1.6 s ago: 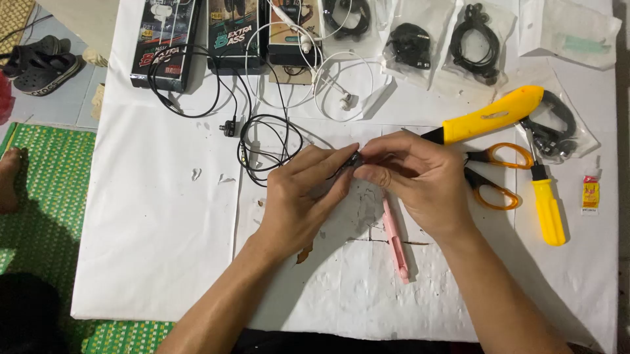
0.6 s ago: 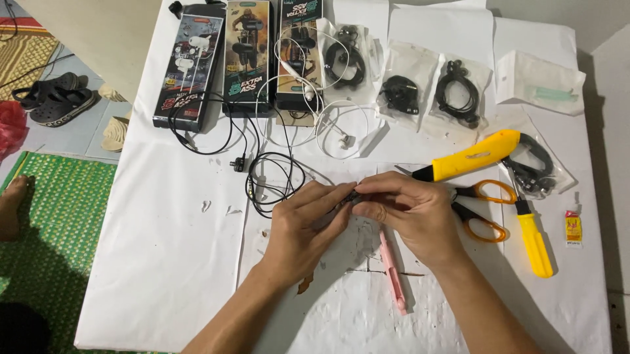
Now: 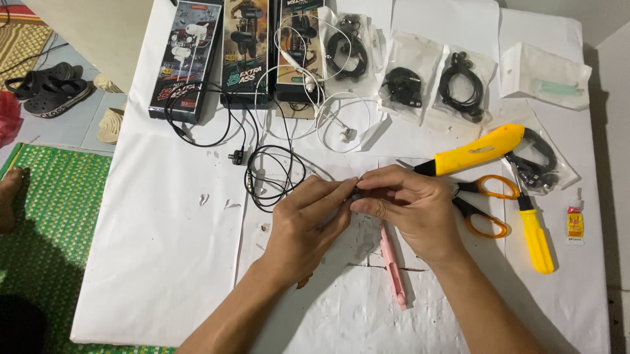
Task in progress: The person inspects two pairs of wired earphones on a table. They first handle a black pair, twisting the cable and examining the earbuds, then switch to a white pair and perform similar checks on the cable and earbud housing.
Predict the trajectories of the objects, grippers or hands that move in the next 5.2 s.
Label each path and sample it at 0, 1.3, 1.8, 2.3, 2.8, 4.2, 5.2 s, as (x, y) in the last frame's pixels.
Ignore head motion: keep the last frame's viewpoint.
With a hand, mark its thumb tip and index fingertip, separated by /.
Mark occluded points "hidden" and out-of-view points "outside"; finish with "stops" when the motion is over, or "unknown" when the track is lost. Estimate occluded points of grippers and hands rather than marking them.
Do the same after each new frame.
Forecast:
left hand: (351, 201)/(358, 179) (350, 204)/(355, 185) (347, 199)/(349, 181) (348, 201)/(351, 183) (350, 202)/(351, 183) (350, 201)/(352, 188) (345, 214)/(344, 197)
right hand: (352, 208)/(359, 188) (351, 205)/(357, 187) (358, 203)/(356, 195) (364, 202)/(366, 192) (359, 200)/(359, 193) (358, 198)/(351, 193) (345, 210)/(347, 194)

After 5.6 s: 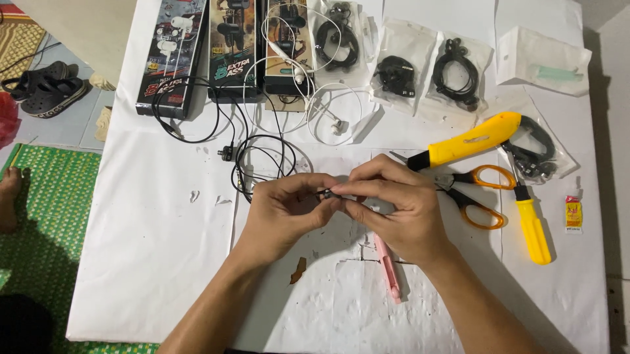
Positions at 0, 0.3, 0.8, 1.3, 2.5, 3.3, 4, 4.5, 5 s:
left hand: (339, 210)/(337, 191) (325, 203)/(331, 183) (335, 210)/(335, 190) (339, 206)/(335, 193) (337, 213)/(332, 203) (342, 230)/(337, 217) (338, 215)/(340, 208) (336, 207)/(337, 197) (330, 202)/(327, 187)
right hand: (336, 201)/(337, 191) (353, 202)/(346, 177) (352, 204)/(341, 194) (359, 191)/(347, 181) (359, 198)/(353, 194) (354, 211)/(348, 210) (351, 206)/(352, 199) (351, 201)/(353, 197) (355, 194)/(353, 189)

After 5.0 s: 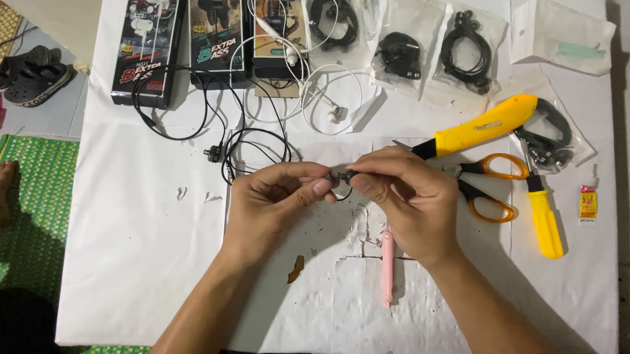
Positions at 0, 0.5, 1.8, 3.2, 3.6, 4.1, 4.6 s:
left hand: (327, 186)/(324, 169) (327, 185)/(330, 172) (330, 185)/(332, 170) (322, 227)/(330, 213) (327, 241)/(320, 227) stops
right hand: (356, 178)/(354, 172) (347, 184)/(345, 178) (334, 174)/(335, 172) (355, 209)/(349, 202) (349, 230)/(344, 219) (352, 225)/(345, 217) (351, 227)/(345, 223)

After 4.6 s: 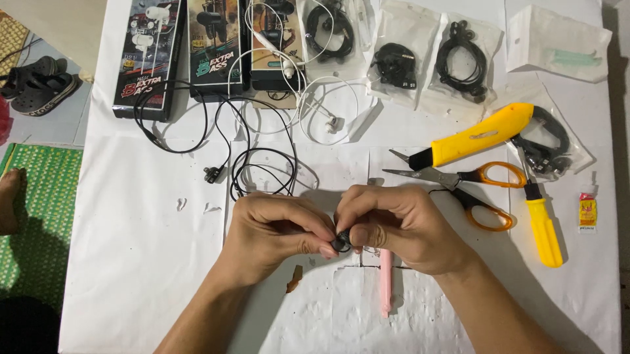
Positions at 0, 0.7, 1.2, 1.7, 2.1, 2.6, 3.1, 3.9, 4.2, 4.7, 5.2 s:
pink pen-shaped tool: (386, 276) (386, 276) (386, 276) (386, 276) (386, 276) (386, 276) (379, 278) (394, 290) (409, 296) stops
left hand: (330, 252)/(324, 238) (328, 222)/(326, 207) (326, 222)/(326, 214) (327, 243)/(325, 234) (329, 235)/(323, 224) (331, 231)/(330, 230) (323, 206)/(341, 199) (330, 211)/(341, 194) (333, 210)/(333, 188) (335, 210)/(338, 191) (333, 207)/(340, 192)
right hand: (351, 237)/(345, 233) (355, 208)/(344, 197) (351, 212)/(342, 203) (346, 233)/(344, 226) (348, 222)/(338, 217) (349, 217)/(338, 214) (350, 196)/(343, 191) (340, 198)/(343, 188) (358, 196)/(350, 185) (354, 197)/(351, 183) (352, 199)/(348, 186)

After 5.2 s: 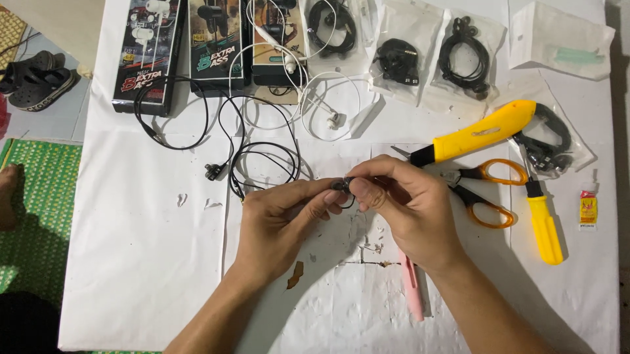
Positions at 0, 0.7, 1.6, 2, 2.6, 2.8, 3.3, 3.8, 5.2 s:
black wired earphones: (264, 170) (264, 172) (264, 173) (260, 173) (261, 171) (255, 168) (245, 172) (251, 171) (252, 179)
left hand: (335, 200)/(342, 185) (333, 203)/(336, 184) (335, 205)/(335, 182) (340, 204)/(339, 181) (335, 203)/(338, 187) (326, 198)/(329, 178) (301, 203)/(292, 152) (199, 43)/(190, 17) (119, 217)/(117, 204)
right hand: (354, 192)/(350, 180) (343, 192)/(348, 181) (343, 190)/(348, 178) (355, 188)/(352, 174) (356, 195)/(346, 184) (355, 199)/(341, 178) (352, 194)/(343, 180) (334, 139)/(327, 111) (200, 178)/(189, 168)

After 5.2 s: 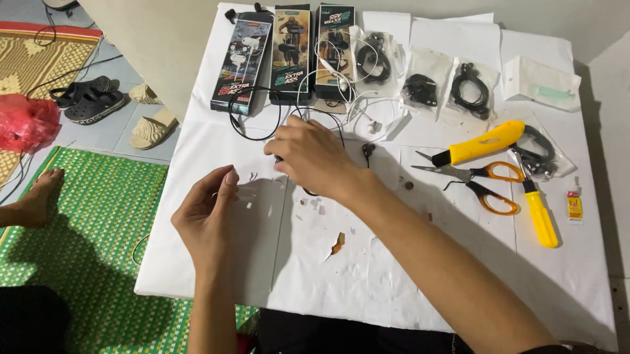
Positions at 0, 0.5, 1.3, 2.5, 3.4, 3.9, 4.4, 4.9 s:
black wired earphones: (317, 169) (349, 180) (356, 180) (355, 185) stops
small grey ear tip: hidden (371, 114) (394, 127) (394, 150) (393, 152) (392, 153) (393, 152) (391, 142)
left hand: (233, 176)/(228, 170) (367, 119)/(362, 106) (397, 132)/(390, 123) (392, 156)/(385, 143) (392, 160)/(383, 147) (394, 161)/(386, 148) (395, 160)/(388, 149) (390, 147)/(386, 141)
right hand: (279, 165)/(274, 156) (410, 108)/(392, 98) (411, 134)/(409, 121) (399, 153)/(401, 142) (398, 155)/(400, 145) (397, 156)/(397, 146) (397, 157)/(396, 146) (393, 149)/(394, 138)

